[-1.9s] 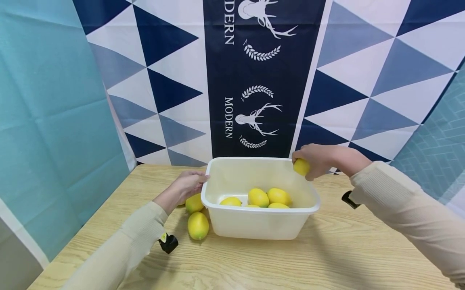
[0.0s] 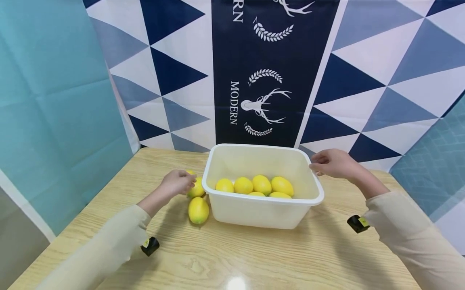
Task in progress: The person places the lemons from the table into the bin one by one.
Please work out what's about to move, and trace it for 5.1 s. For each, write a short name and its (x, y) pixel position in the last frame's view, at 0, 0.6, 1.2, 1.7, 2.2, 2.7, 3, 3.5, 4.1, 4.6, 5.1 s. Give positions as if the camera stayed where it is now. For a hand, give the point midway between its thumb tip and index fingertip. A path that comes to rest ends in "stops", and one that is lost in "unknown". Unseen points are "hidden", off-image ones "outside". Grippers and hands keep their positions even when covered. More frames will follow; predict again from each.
yellow lemon: (198, 210) (198, 210) (200, 210) (197, 212) (199, 211) (198, 210) (198, 212) (196, 225) (191, 219) (194, 223) (202, 226)
left hand: (203, 179) (205, 201) (209, 198) (206, 209) (205, 212) (208, 210) (209, 214) (206, 228) (202, 222) (204, 225) (214, 229)

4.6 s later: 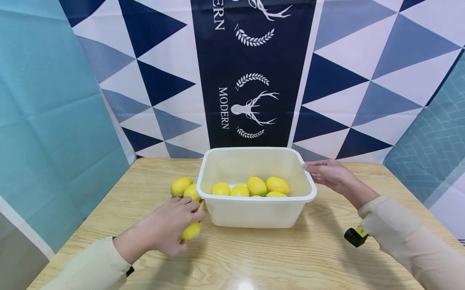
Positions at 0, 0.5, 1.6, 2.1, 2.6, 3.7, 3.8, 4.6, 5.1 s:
yellow lemon: (189, 230) (196, 233) (216, 181) (222, 167) (236, 158) (236, 185) stops
left hand: (198, 232) (206, 234) (229, 185) (234, 171) (247, 163) (243, 157) (237, 156) (202, 172) (209, 187)

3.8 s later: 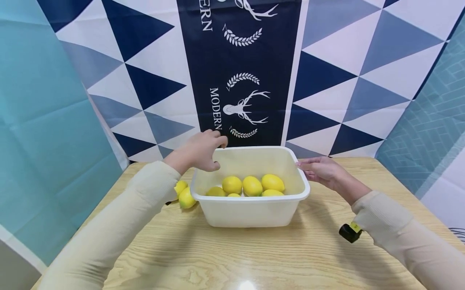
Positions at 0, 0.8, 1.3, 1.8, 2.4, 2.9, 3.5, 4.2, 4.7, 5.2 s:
yellow lemon: (187, 198) (187, 198) hidden hidden (189, 203) (188, 205) (186, 212) (184, 219) (181, 220) (182, 216)
left hand: (229, 156) (195, 173) (203, 188) (204, 197) (199, 203) (198, 206) (198, 213) (194, 222) (191, 223) (193, 216)

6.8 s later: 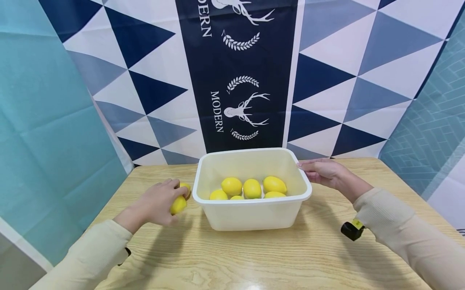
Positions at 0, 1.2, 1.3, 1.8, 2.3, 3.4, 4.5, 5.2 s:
yellow lemon: (177, 205) (181, 189) (183, 187) (194, 181) (205, 173) (230, 161) (261, 184) hidden
left hand: (188, 207) (192, 191) (194, 189) (204, 184) (213, 179) (239, 166) (280, 182) (239, 166)

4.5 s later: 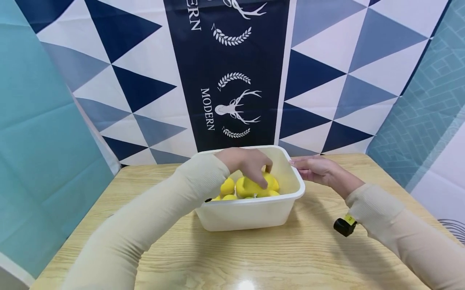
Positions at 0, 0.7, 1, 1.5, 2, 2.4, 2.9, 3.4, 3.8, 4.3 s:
yellow lemon: (171, 196) (171, 196) (171, 196) (171, 196) (171, 196) (175, 192) (174, 190) (167, 195) (163, 197) (162, 201)
left hand: (273, 181) (232, 165) (203, 167) (191, 180) (185, 189) (184, 190) (182, 189) (176, 194) (172, 199) (172, 201)

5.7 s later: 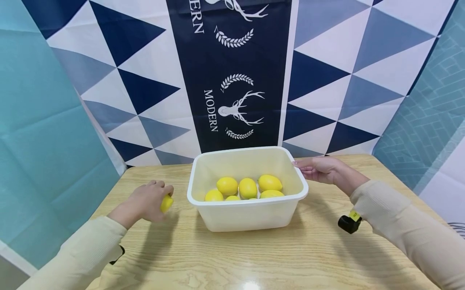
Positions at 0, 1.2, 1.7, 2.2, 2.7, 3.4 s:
yellow lemon: (165, 204) (170, 188) (178, 178) (189, 170) (204, 163) (223, 170)
left hand: (174, 207) (180, 192) (187, 181) (199, 174) (213, 169) (235, 175)

